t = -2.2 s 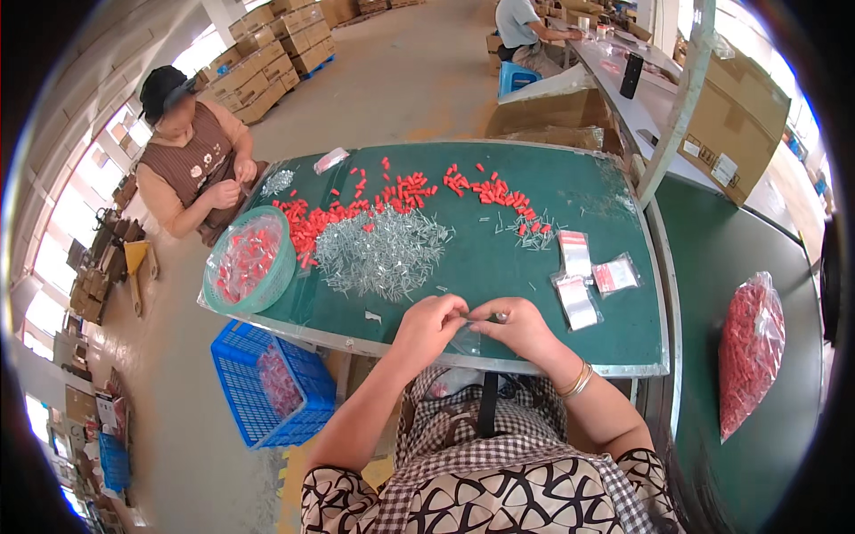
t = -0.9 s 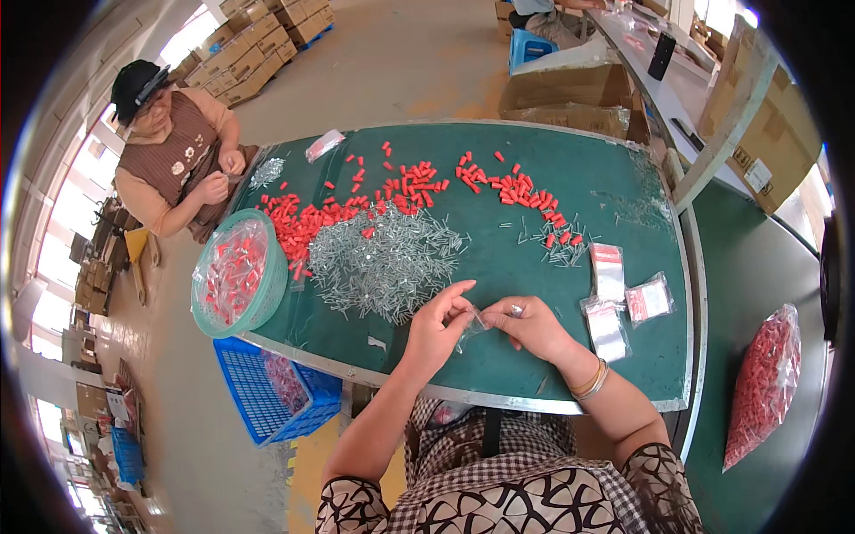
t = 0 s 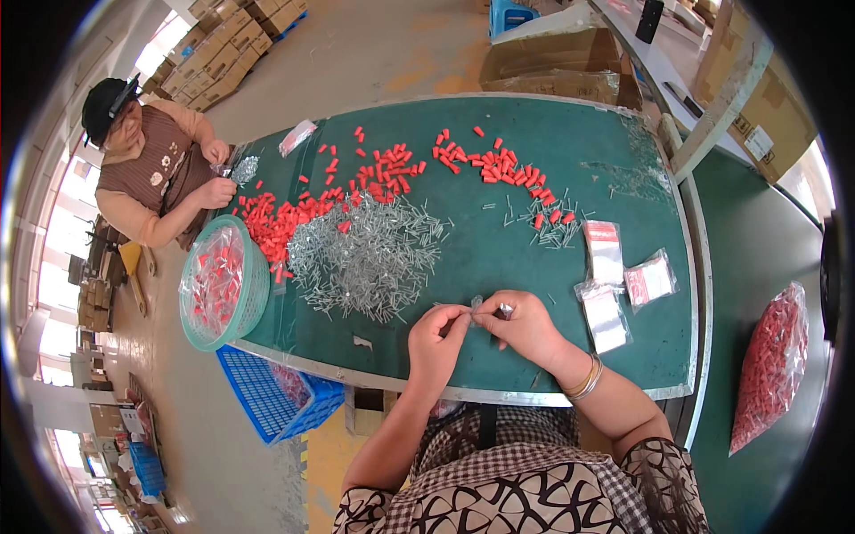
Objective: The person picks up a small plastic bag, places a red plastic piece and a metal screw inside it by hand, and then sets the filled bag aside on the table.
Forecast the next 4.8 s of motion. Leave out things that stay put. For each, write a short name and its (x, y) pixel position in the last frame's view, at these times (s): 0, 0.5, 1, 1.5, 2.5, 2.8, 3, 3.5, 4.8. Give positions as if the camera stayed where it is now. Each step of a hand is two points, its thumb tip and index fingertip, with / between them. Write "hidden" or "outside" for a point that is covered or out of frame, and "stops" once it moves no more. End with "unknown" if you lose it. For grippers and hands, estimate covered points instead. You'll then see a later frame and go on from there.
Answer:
small clear plastic bag: (476, 308) (479, 309) (479, 299) (475, 288) (483, 320) (483, 313) (481, 314) (489, 320) (485, 330)
folded bundle of clear bags: (505, 310) (505, 316) (500, 313) (506, 306) (501, 324) (506, 317) (506, 317) (511, 320) (507, 329)
metal screws: hidden hidden hidden hidden hidden hidden hidden (390, 288) (475, 327)
left hand: (466, 317)/(465, 312) (470, 319)/(469, 316) (471, 309)/(468, 309) (460, 301)/(456, 301) (468, 314)/(457, 281) (400, 299)/(388, 277) (392, 296)/(388, 287) (385, 279)/(392, 278) (469, 326)/(475, 315)
right hand: (479, 318)/(479, 321) (482, 326)/(491, 326) (487, 315)/(495, 316) (488, 305)/(500, 307) (473, 344)/(469, 301) (475, 338)/(475, 297) (474, 339)/(473, 300) (481, 340)/(478, 306) (475, 356)/(471, 317)

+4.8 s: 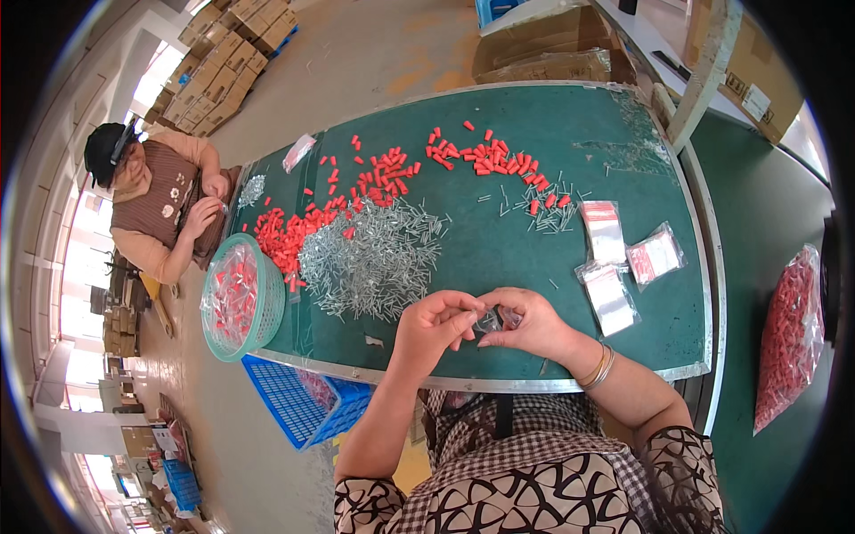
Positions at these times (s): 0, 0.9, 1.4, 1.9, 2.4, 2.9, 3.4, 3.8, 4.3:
small clear plastic bag: (489, 320) (502, 305) (499, 303) (501, 296) (505, 298) (504, 290) (490, 300) (491, 301) (482, 300)
folded bundle of clear bags: (510, 318) (529, 309) (520, 308) (520, 298) stops
red plastic pieces: hidden hidden (391, 187) (465, 267) (490, 292) (505, 296) (491, 305) (490, 306) (483, 303)
left hand: (471, 317)/(476, 306) (391, 197)/(388, 182) (391, 195)/(391, 185) (461, 276)/(471, 260) (493, 306)/(497, 280) (492, 302)/(491, 293) (477, 301)/(477, 292) (478, 299)/(478, 295) (468, 301)/(467, 298)
right hand: (481, 347)/(474, 308) (494, 335)/(490, 283) (491, 330)/(485, 283) (488, 322)/(486, 275) (485, 321)/(483, 274) (494, 307)/(496, 258) (495, 297)/(492, 294) stops

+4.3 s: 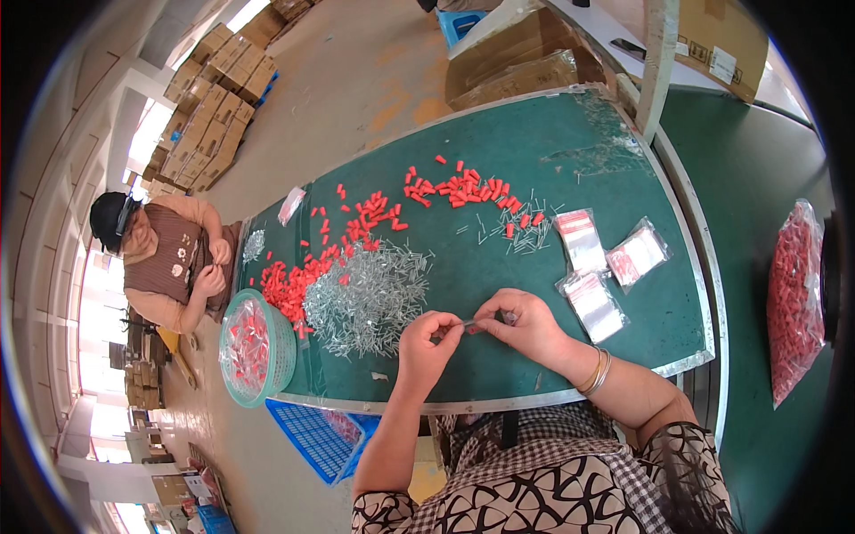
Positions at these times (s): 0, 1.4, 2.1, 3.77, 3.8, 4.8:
small clear plastic bag: (472, 327) (472, 324) (258, 351) hidden hidden hidden
small clear plastic bag: hidden hidden hidden (517, 312) (517, 310) (507, 297)
folded bundle of clear bags: (509, 316) (509, 312) hidden (522, 289) (522, 287) hidden
left hand: (459, 329)/(457, 327) (462, 326)/(459, 323) (276, 361)/(276, 356) (509, 303)/(512, 298) (507, 303)/(511, 298) (497, 307)/(493, 298)
right hand: (484, 325)/(483, 318) (484, 321)/(488, 321) (504, 298)/(494, 293) (508, 287)/(492, 281) (509, 287)/(492, 283) (518, 278)/(505, 276)

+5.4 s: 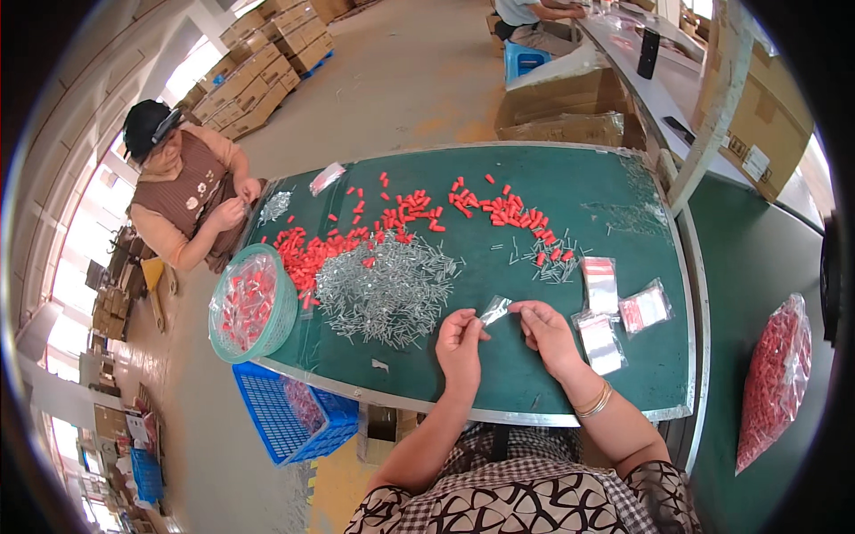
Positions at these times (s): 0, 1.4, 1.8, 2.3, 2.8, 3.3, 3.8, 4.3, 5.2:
small clear plastic bag: (494, 311) (489, 344) (490, 347) (487, 344) (490, 350) (491, 346) (491, 332) (494, 329) (507, 315)
left hand: (476, 321)/(474, 312) (487, 335)/(489, 330) (487, 337)/(488, 333) (481, 334)/(483, 330) (485, 337)/(487, 337) (485, 335)/(482, 328) (487, 339)/(486, 333) (490, 339)/(489, 334) (495, 333)/(492, 331)
right hand: (526, 310)/(514, 306) (496, 339)/(506, 346) (494, 343)/(502, 350) (500, 336)/(496, 343) (496, 345)/(500, 347) (499, 345)/(501, 348) (503, 344)/(505, 340) (504, 342)/(510, 343) (508, 339)/(519, 339)

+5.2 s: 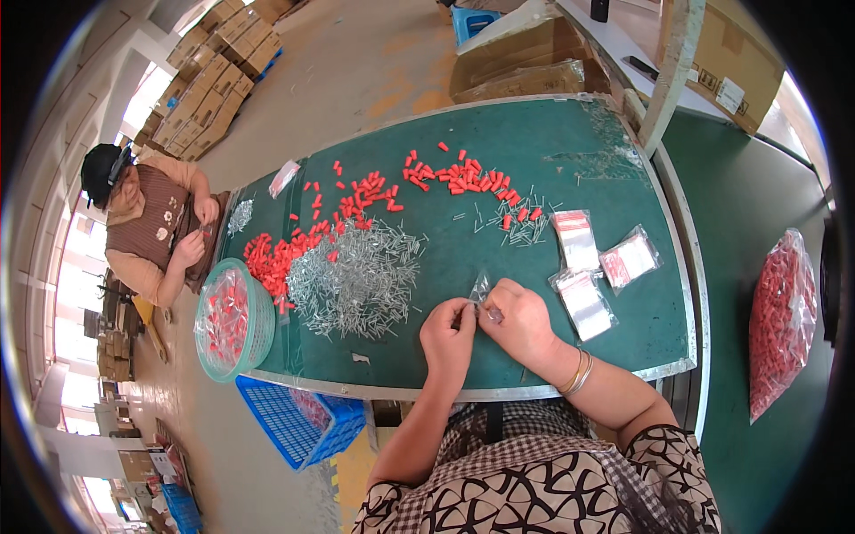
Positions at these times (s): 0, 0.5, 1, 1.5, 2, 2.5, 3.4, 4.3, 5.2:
small clear plastic bag: (480, 287) (465, 317) (472, 326) (471, 324) (472, 318) (472, 317) (471, 317) (475, 311) (479, 309)
metal screws: hidden hidden hidden hidden (369, 298) (376, 279) (443, 302) hidden hidden
red plastic pieces: hidden hidden hidden hidden hidden hidden hidden (400, 215) (480, 310)
left hand: (471, 307)/(468, 306) (456, 313)/(443, 283) (457, 327)/(444, 288) (376, 291)/(370, 281) (373, 294)/(374, 292) (378, 285)/(376, 285) (438, 310)/(439, 299) (414, 223)/(411, 216) (469, 318)/(465, 311)
right hand: (484, 312)/(495, 311) (476, 339)/(462, 302) (466, 347)/(458, 312) (468, 350)/(460, 313) (468, 343)/(462, 309) (467, 342)/(462, 308) (465, 343)/(458, 306) (466, 335)/(465, 297) (471, 324)/(468, 289)

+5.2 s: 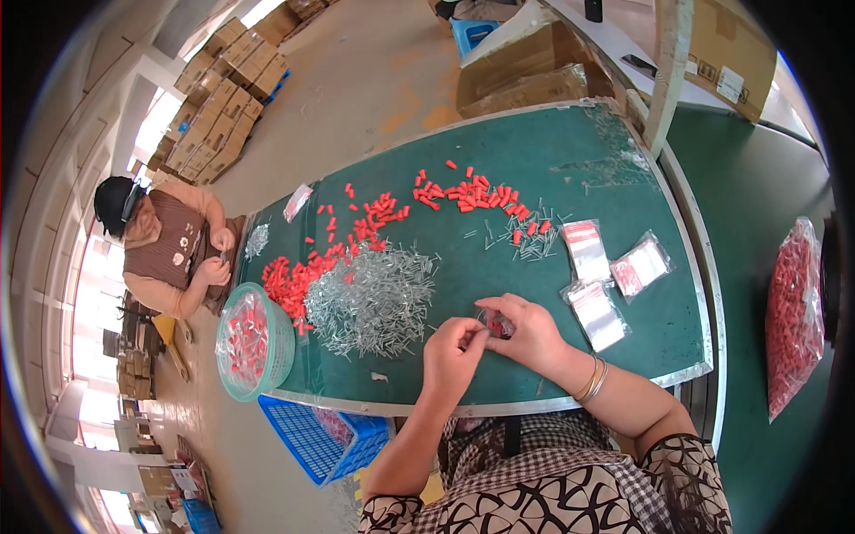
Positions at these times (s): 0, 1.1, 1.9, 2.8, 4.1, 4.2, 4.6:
left hand: (484, 334)/(480, 327) (460, 335)/(458, 331) (479, 331)/(474, 316) (460, 314)/(463, 313) (476, 326)/(473, 313) (474, 326)/(472, 314) (463, 317)/(459, 301)
right hand: (486, 340)/(482, 306) (487, 325)/(487, 325) (491, 328)/(484, 304) (497, 303)/(486, 300) (491, 324)/(491, 323) (492, 323)/(493, 325) (497, 314)/(493, 307)

